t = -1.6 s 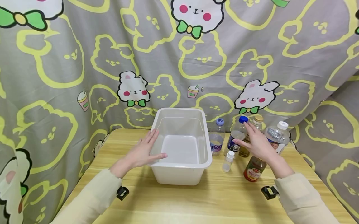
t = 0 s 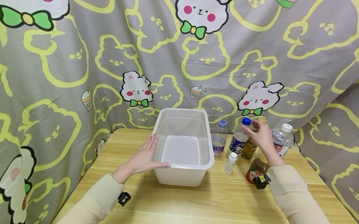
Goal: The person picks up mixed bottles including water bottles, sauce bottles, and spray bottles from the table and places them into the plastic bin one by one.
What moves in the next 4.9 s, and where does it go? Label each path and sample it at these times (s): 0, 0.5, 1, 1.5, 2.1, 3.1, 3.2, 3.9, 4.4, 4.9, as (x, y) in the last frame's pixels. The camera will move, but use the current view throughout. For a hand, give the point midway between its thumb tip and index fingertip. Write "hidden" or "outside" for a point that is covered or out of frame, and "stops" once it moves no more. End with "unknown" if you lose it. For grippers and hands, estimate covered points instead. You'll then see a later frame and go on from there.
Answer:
clear bottle with dark blue cap and label: (239, 139) (239, 139) (239, 139) (239, 139) (239, 138) (241, 133) (240, 132) (241, 129) (239, 124) (234, 119)
right hand: (250, 123) (249, 122) (247, 124) (247, 124) (248, 122) (250, 117) (250, 116) (251, 110) (249, 103) (244, 96)

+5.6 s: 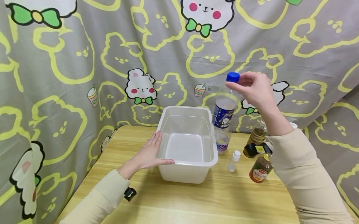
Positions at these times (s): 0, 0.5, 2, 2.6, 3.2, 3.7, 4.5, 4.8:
clear bottle with dark blue cap and label: (224, 110) (210, 109) (184, 117) (180, 122) (179, 127) stops
right hand: (231, 82) (215, 82) (187, 99) (181, 105) (179, 110) stops

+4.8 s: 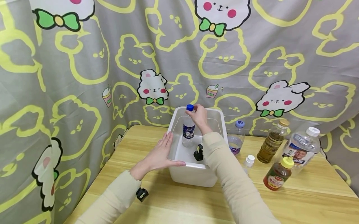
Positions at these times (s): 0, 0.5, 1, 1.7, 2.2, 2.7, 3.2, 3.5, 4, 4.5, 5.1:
right hand: (190, 109) (193, 104) (195, 99) (200, 96) (207, 100) (216, 109) (224, 120) (227, 127) (237, 136) (243, 145) (250, 153)

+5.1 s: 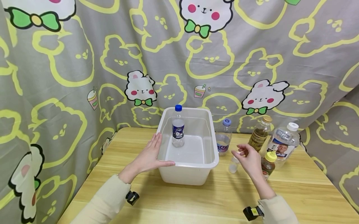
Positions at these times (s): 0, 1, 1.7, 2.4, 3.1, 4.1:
small translucent bottle with white cap: (234, 163) (235, 163) (235, 162) (234, 161) (232, 158) (231, 153)

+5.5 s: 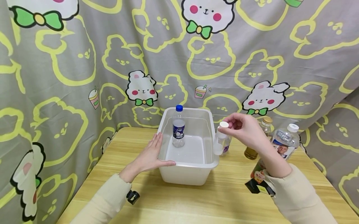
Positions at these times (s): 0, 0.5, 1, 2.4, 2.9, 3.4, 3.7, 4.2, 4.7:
small translucent bottle with white cap: (220, 139) (208, 134) (198, 131) (188, 133) (187, 133) (186, 137) (185, 140) (181, 144) (179, 145)
right hand: (223, 128) (209, 124) (199, 123) (188, 125) (187, 125) (186, 129) (185, 133) (181, 136) (178, 139)

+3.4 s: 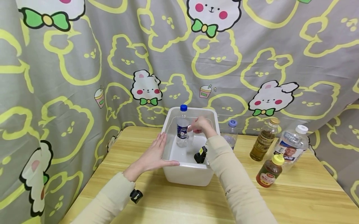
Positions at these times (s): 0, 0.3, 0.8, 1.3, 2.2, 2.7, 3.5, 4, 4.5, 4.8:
small translucent bottle with white cap: (190, 137) (189, 140) (185, 144) (183, 145) (181, 148) stops
right hand: (190, 129) (189, 133) (185, 136) (182, 139) (180, 142) (181, 143) (181, 144) (181, 142) (180, 138) (179, 135)

